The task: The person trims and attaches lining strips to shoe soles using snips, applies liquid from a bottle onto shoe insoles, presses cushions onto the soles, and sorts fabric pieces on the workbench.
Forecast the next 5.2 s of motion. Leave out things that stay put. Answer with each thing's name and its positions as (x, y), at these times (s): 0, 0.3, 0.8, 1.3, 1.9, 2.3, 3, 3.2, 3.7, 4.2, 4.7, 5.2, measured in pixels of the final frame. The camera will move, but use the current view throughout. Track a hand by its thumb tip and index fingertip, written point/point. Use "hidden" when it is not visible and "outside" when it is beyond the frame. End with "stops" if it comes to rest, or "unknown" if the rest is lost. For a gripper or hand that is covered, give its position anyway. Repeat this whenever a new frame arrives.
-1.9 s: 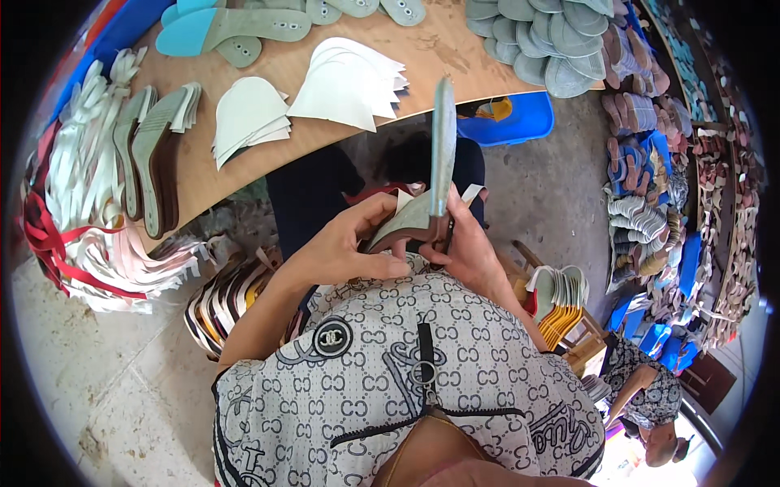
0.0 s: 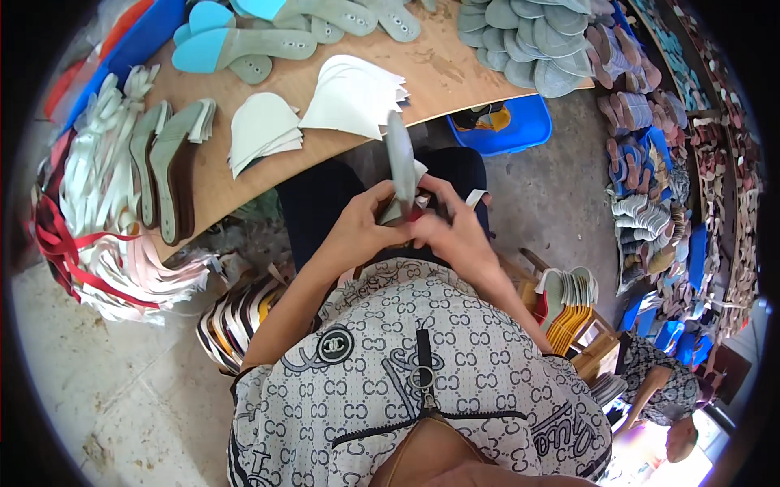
brown-trimmed insole with blue toe pad: (401, 177) (399, 184) (376, 189) (445, 211) (458, 221) (379, 182) (436, 200) (450, 218) (441, 245) (427, 222) (414, 228) (427, 222)
black thread snips: hidden (479, 193) (466, 184) (470, 197) (474, 212) (476, 220) (481, 202) (479, 200) (475, 196) hidden hidden hidden
left hand: (421, 235)/(417, 204) (425, 243)/(422, 214) (372, 197)/(416, 188) (420, 249)/(414, 196) (433, 264)/(435, 213) (409, 215)/(418, 206) (431, 256)/(422, 182) (425, 271)/(427, 192) (414, 282)/(420, 213) (413, 256)/(412, 193) (394, 182)/(406, 202) (404, 193)/(413, 214)
right hand: (412, 217)/(417, 181) (448, 179)/(435, 184) (452, 166)/(425, 183) (454, 179)/(437, 184) (480, 199)/(467, 211) (486, 184)/(452, 186) (457, 184)/(442, 178) (471, 189)/(458, 190) (448, 197)/(443, 204) (455, 196)/(439, 207) (442, 203)/(436, 196) (455, 203)/(445, 201)

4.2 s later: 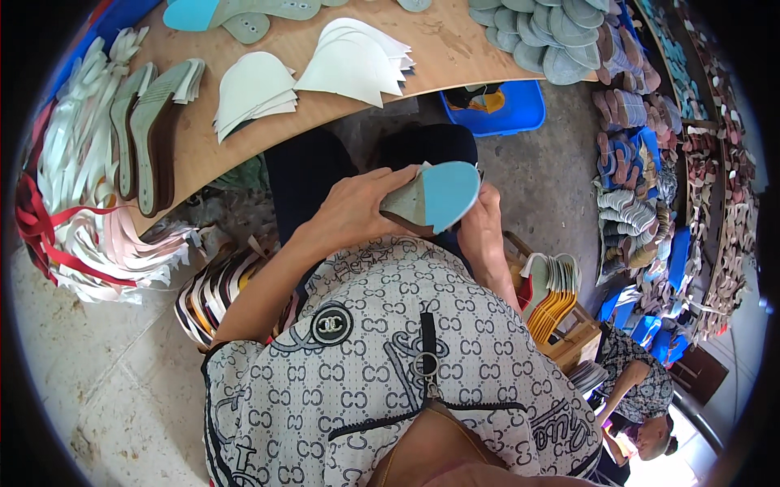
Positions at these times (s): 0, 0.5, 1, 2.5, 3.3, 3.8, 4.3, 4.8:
brown-trimmed insole with blue toe pad: (427, 200) (415, 204) (428, 199) (412, 61) (468, 86) (430, 81) (364, 140) (295, 138)
white and brown toe cover piece: (340, 67) (340, 67) (340, 67) (340, 67) (340, 67) (340, 67) (340, 67) (348, 52)
left hand: (411, 234)/(412, 168) (397, 155)/(406, 178) (405, 168)/(412, 190) (398, 49)/(398, 47) (448, 63)/(493, 85) (454, 119)/(468, 94) (370, 166)/(370, 155) (304, 147)/(309, 136)
right hand: (458, 174)/(441, 185) (448, 179)/(440, 172) (460, 181)/(447, 179) (425, 159)/(428, 155) (470, 155)/(434, 169) (446, 173)/(432, 170) (401, 148)/(404, 161) (383, 68)/(382, 55)

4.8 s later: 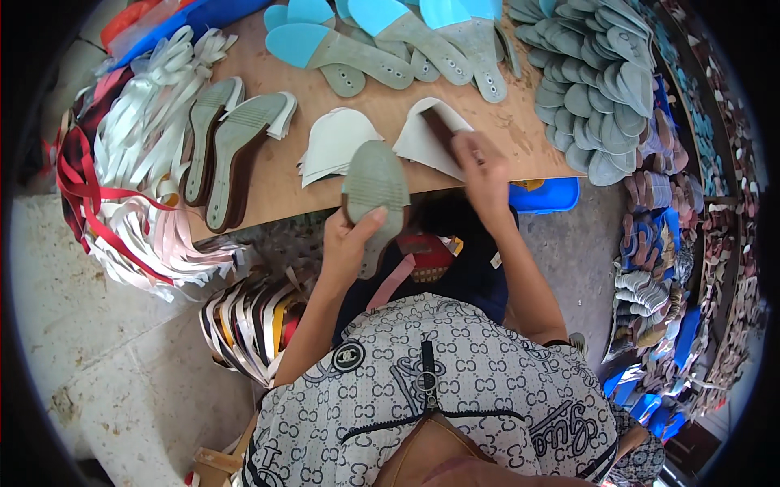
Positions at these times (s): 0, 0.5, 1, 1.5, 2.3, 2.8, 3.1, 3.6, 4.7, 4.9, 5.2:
brown-trimmed insole with blue toe pad: (374, 201) (411, 236) (434, 231) (434, 224) (199, 127) (214, 109) (177, 120) hidden hidden hidden hidden
black thread snips: hidden (499, 198) (504, 225) (500, 218) (543, 114) (523, 116) (527, 122) stops
white and brown toe cover piece: (433, 131) (440, 205) (461, 186) (457, 181) (232, 77) (240, 83) hidden hidden hidden hidden hidden
stack of brown-trimmed insoles: (205, 136) (205, 136) (205, 136) (205, 136) (211, 127) (213, 123) (170, 131) (241, 144) (481, 83) (532, 101) (556, 133)
stack of brown-trimmed insoles: (239, 152) (239, 152) (239, 152) (239, 152) (239, 152) (239, 152) (239, 152) (268, 140) (487, 96) (546, 106) (571, 142)
left hand: (382, 212)/(385, 201) (421, 214)/(417, 200) (429, 243)/(428, 226) (437, 231)/(427, 205) (231, 167)/(200, 149) (225, 144)/(199, 132) (190, 135)/(187, 129) (220, 157)/(216, 144) (521, 97)/(519, 80) (563, 113)/(561, 101) (576, 141)/(574, 133)
right hand: (459, 153)/(460, 140) (476, 188)/(471, 188) (489, 194)/(468, 209) (480, 197)/(466, 211) (533, 108)/(538, 101) (516, 112)/(533, 98) (519, 116)/(534, 103) (523, 119)/(531, 113) (621, 388)/(621, 381) (589, 482)/(591, 475) (508, 480)/(504, 482)

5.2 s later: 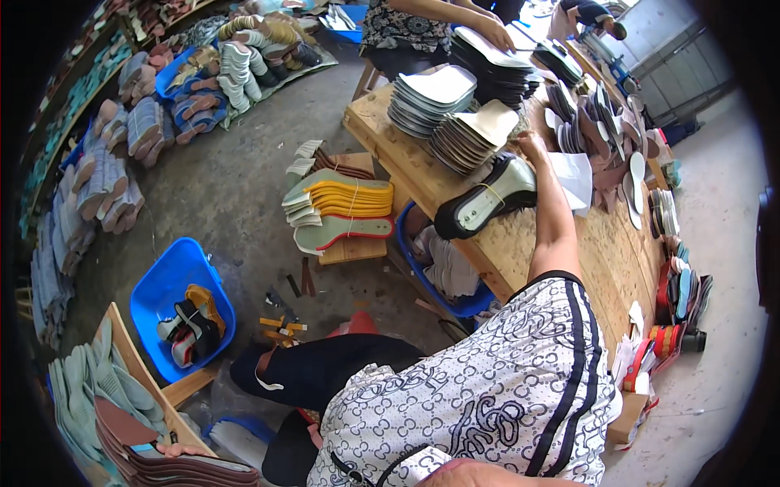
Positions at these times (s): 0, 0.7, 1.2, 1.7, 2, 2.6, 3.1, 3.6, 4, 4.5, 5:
stack of brown-trimmed insoles: (171, 460) (183, 446) (199, 457) (214, 447) (181, 447) (261, 338) (194, 323) (204, 290) (211, 300) (214, 303) (209, 289)
stack of brown-trimmed insoles: (171, 472) (182, 461) (202, 468) (221, 444) (190, 440) (269, 326) (209, 319) (212, 284) (219, 294) (221, 297) hidden
white rubber band: hidden hidden hidden hidden (212, 416) (288, 330) (219, 322) (220, 295) (224, 309) (226, 312) hidden
left hand: (165, 464)/(152, 432) (170, 462)/(158, 422) outside/(187, 424) (211, 464)/(193, 401) (184, 469)/(160, 403) (227, 340)/(254, 310) (188, 332)/(194, 336) (221, 437)/(214, 447) (239, 447)/(227, 458) (241, 447)/(229, 456) (222, 426)/(211, 439)
right hand: (514, 141)/(518, 141) (571, 113)/(565, 114) (401, 94)/(392, 96) (206, 376)/(208, 378) (268, 439)/(237, 423) (269, 288)/(256, 309) (217, 276)/(208, 300) (207, 285)/(213, 289) (213, 300)/(227, 294) (215, 302)/(227, 296) (241, 316)/(248, 320)

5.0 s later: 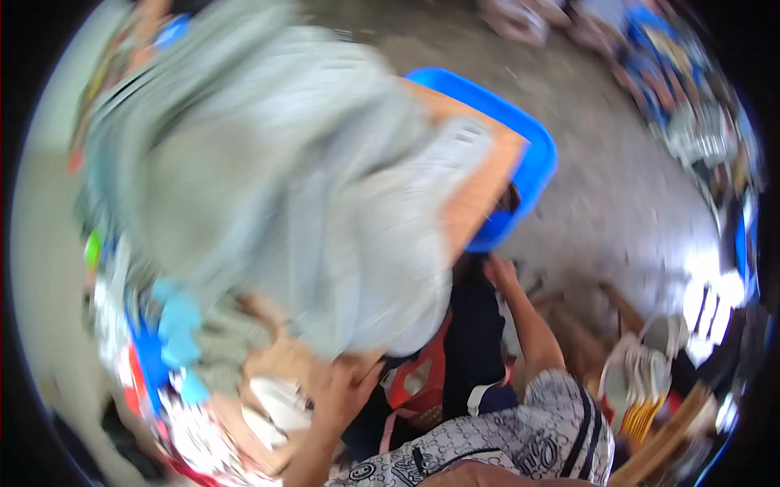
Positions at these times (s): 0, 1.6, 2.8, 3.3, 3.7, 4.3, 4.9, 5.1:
black thread snips: (310, 330) (310, 330) (310, 330) (319, 309) (319, 305) (278, 322) stops
left hand: (382, 370)/(358, 373) (285, 431)/(259, 421) (283, 430)/(258, 422) (282, 432)/(252, 423) (264, 429)/(253, 417) (250, 429)/(237, 417) (181, 330)/(171, 301) (192, 367)/(190, 345)
right hand: (492, 251)/(490, 261) (298, 401)/(278, 378) (311, 351)/(301, 329) (317, 311)/(318, 303) (325, 316)/(326, 304) (285, 336)/(266, 321) (193, 96)/(199, 95) (221, 113)/(227, 106)

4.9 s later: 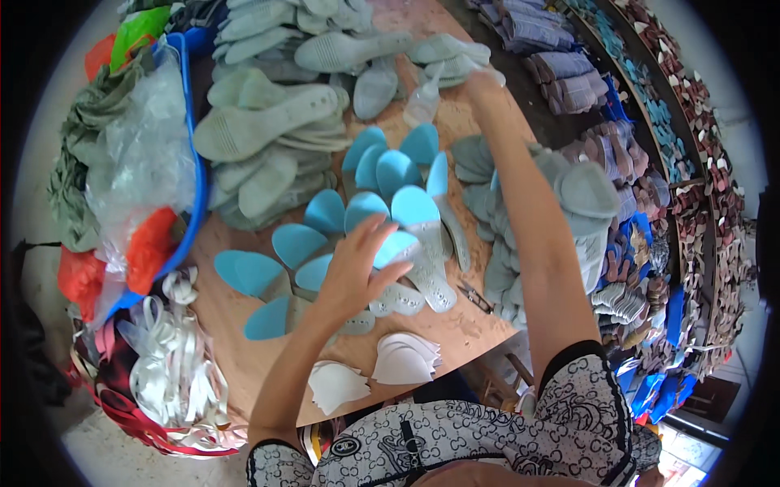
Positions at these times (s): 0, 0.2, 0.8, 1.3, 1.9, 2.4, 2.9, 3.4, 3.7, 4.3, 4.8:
bunch of grey insoles with blue toe pads: (453, 61) (453, 61) (460, 60) (478, 19) (573, 14) (414, 310) (375, 369) (353, 375) (353, 379) (358, 361) (385, 372)
grey insole with blue toe pad: hidden hidden hidden hidden outside (302, 317) (135, 391) (226, 311) (235, 308) (199, 318) (199, 318)
left hand: (411, 266)/(399, 226) (356, 302)/(342, 270) (333, 340)/(318, 323) (367, 257)/(353, 230) (527, 136)/(419, 46) (342, 409)/(301, 309) (185, 452)/(190, 404) (255, 332)/(227, 315) (257, 344)/(236, 317) (254, 327)/(210, 292) (392, 320)/(365, 270)
right hand: (477, 67)/(472, 66) (461, 92)/(462, 88) (447, 90)/(424, 67) (486, 36)/(475, 12) (586, 10)/outside (462, 236)/(442, 206) (442, 284)/(422, 248) (413, 287)/(398, 258) (411, 299)/(396, 267) (411, 296)/(390, 265) (453, 220)/(392, 251)

